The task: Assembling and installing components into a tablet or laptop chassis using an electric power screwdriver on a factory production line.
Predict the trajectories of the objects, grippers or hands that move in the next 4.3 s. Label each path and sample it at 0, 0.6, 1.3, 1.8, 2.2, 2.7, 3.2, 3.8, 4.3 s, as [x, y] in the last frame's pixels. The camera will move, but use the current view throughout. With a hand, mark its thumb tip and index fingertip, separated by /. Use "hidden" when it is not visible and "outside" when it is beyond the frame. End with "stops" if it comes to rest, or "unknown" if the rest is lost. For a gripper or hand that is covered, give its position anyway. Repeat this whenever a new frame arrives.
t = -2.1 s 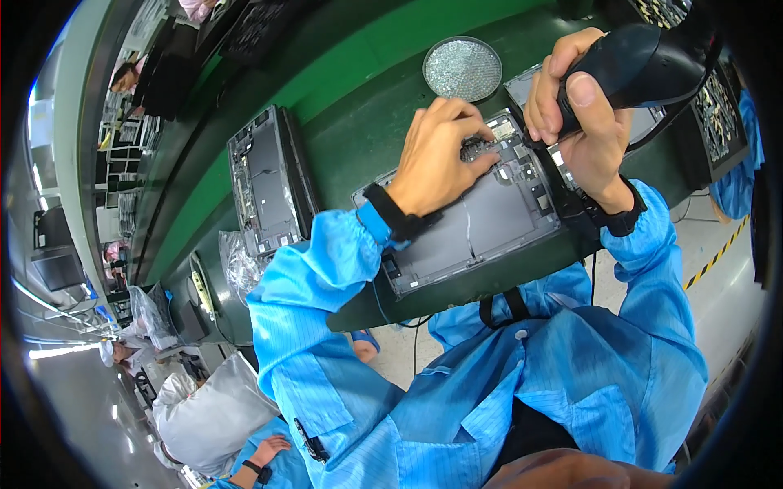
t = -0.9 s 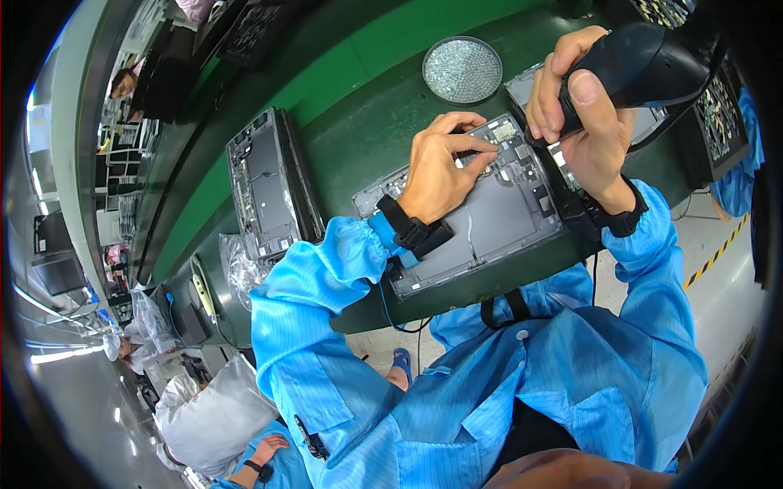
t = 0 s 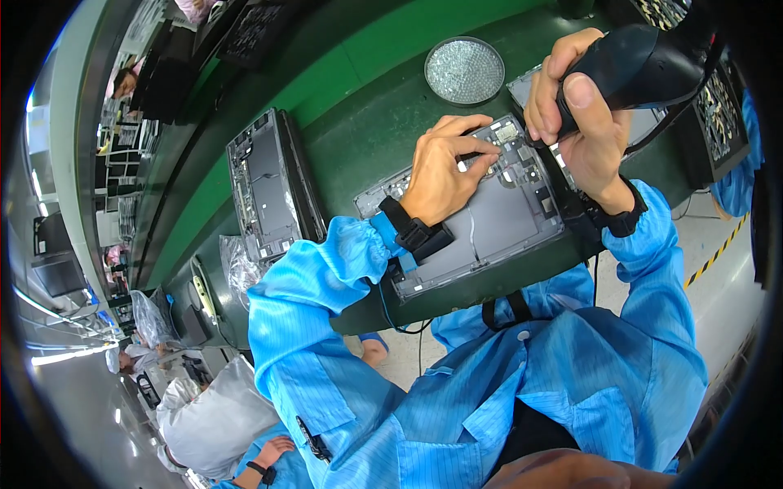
black electric screwdriver: [625, 71] [617, 69] [581, 64] [573, 64] [565, 62] [582, 62] [606, 68] [627, 70] [654, 74]
left hand: [492, 162]/[499, 150] [490, 162]/[497, 150] [491, 161]/[499, 150] [492, 162]/[498, 151] [493, 161]/[498, 149] [496, 159]/[498, 146] [502, 156]/[500, 145] [476, 124]/[472, 120] [487, 148]/[483, 148]
right hand: [574, 84]/[553, 69] [565, 86]/[546, 70] [523, 88]/[509, 75] [512, 82]/[508, 96] [502, 80]/[502, 93] [521, 78]/[516, 84] [541, 82]/[541, 96] [563, 74]/[559, 91] [608, 71]/[579, 62]

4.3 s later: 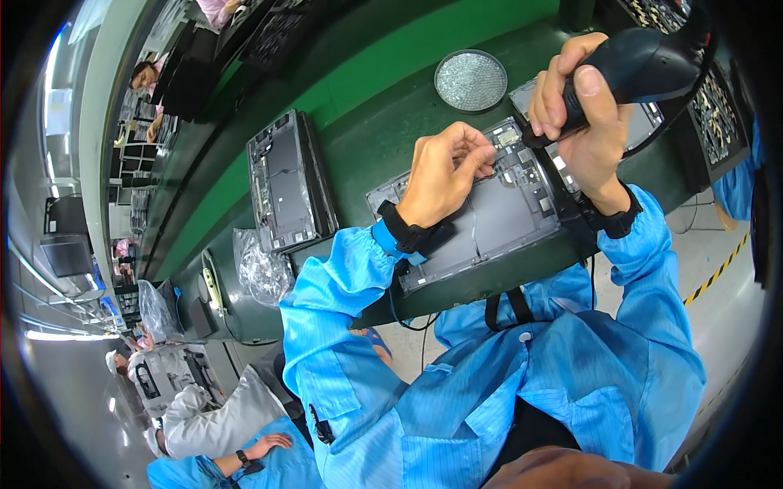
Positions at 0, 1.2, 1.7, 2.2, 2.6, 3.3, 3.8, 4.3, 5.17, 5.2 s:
black electric screwdriver: [628, 71] [635, 123] [607, 71] [611, 70] [617, 71] [616, 70] [608, 72] [596, 71] [586, 71] [586, 71]
left hand: [490, 151]/[486, 151] [508, 172]/[501, 161] [489, 169]/[489, 142] [496, 143]/[503, 128] [500, 136]/[508, 128] [497, 154]/[511, 154] [501, 159]/[512, 157] stops
right hand: [584, 72]/[562, 67] [610, 136]/[564, 102] [555, 88]/[534, 74] [568, 84]/[545, 74] [579, 84]/[555, 75] [577, 85]/[553, 74] [568, 87]/[546, 78] [552, 90]/[532, 80] [540, 92]/[524, 80] [540, 93]/[523, 81]

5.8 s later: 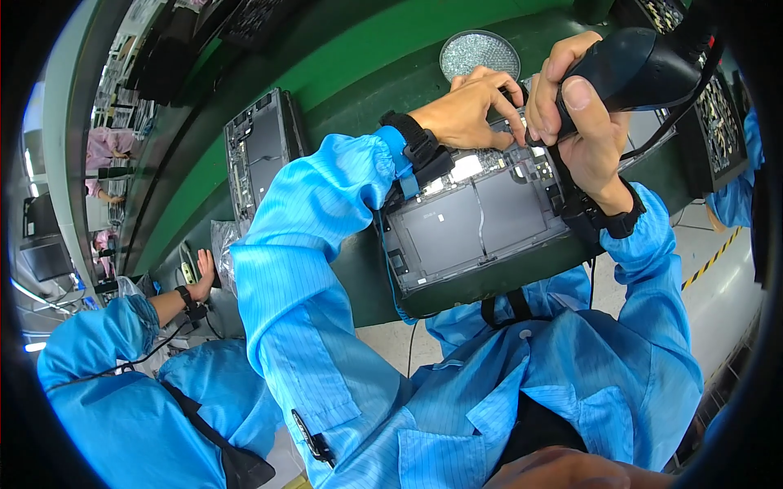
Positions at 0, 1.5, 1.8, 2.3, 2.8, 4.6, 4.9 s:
black electric screwdriver: [624, 72] [588, 64] [586, 63] [587, 63] [582, 63] stops
left hand: [507, 152]/[521, 148] [513, 151]/[519, 133] [513, 149]/[519, 131] [513, 150]/[519, 133] [514, 149]/[519, 131] [511, 153]/[527, 131] [515, 152]/[529, 117]
right hand: [568, 83]/[553, 86] [536, 83]/[524, 75] [531, 79]/[522, 85] [533, 84]/[522, 74] [525, 79]/[518, 84] [517, 82]/[510, 90] [518, 82]/[512, 92]

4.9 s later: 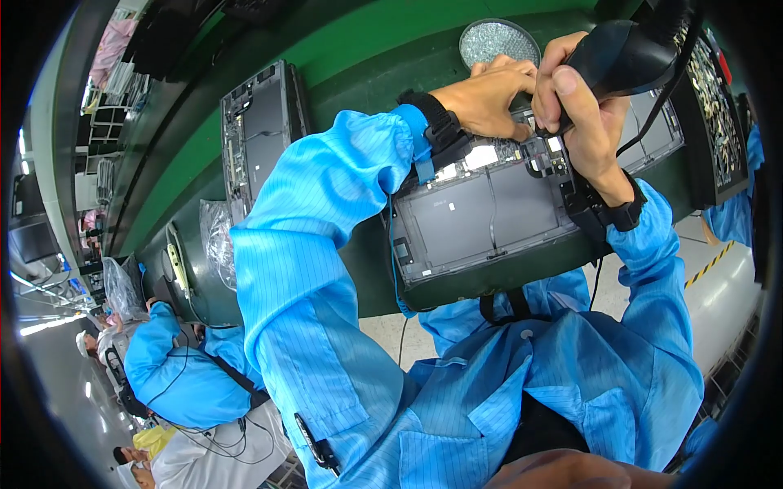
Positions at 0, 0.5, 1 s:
black electric screwdriver: [613, 62] [609, 62] [706, 93]
left hand: [529, 145]/[545, 111] [526, 146]/[544, 109] [502, 116]/[520, 99]
right hand: [555, 71]/[544, 82] [550, 72]/[549, 92] [671, 83]/[643, 58]

